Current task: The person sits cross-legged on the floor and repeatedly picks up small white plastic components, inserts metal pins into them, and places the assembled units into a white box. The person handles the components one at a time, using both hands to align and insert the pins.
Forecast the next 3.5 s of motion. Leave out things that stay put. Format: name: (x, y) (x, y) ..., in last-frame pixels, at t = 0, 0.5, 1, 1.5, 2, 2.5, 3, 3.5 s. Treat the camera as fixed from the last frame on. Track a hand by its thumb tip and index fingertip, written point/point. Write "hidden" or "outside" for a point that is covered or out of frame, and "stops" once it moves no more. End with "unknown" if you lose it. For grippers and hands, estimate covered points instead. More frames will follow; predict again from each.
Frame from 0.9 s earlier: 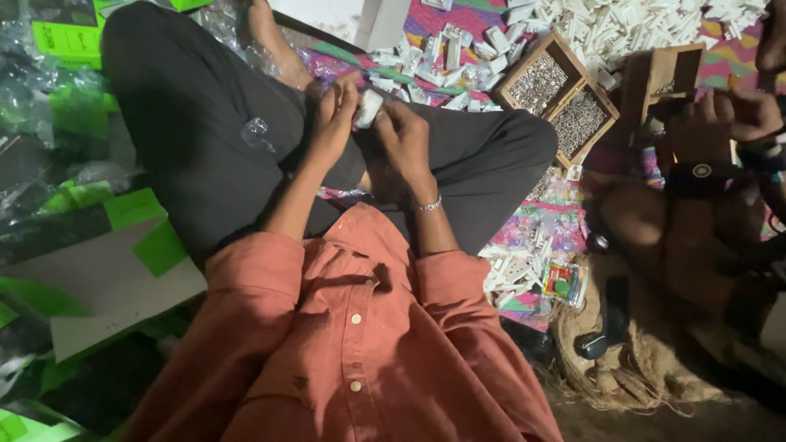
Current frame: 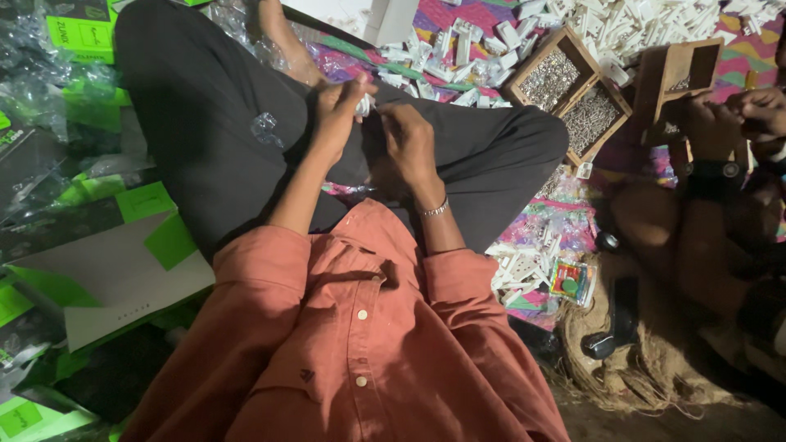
white plastic switch component: (365, 104) (367, 105) (363, 101) (360, 115) (343, 100) (345, 104) (367, 117) (349, 88)
small clear plastic pouch: hidden hidden hidden hidden hidden hidden (418, 97) (402, 92)
left hand: (362, 79)/(374, 92) (365, 90)/(374, 85) (369, 99)/(366, 76) (355, 101)/(366, 82) (330, 77)/(347, 93) (327, 69)/(341, 86) (347, 85)/(374, 100) (342, 75)/(347, 64)
right hand: (385, 118)/(383, 110) (376, 115)/(378, 111) (371, 115)/(381, 116) (404, 95)/(412, 88) (372, 106)/(379, 115) (347, 140)/(363, 148) (429, 90)/(421, 106) (394, 103)/(397, 99)

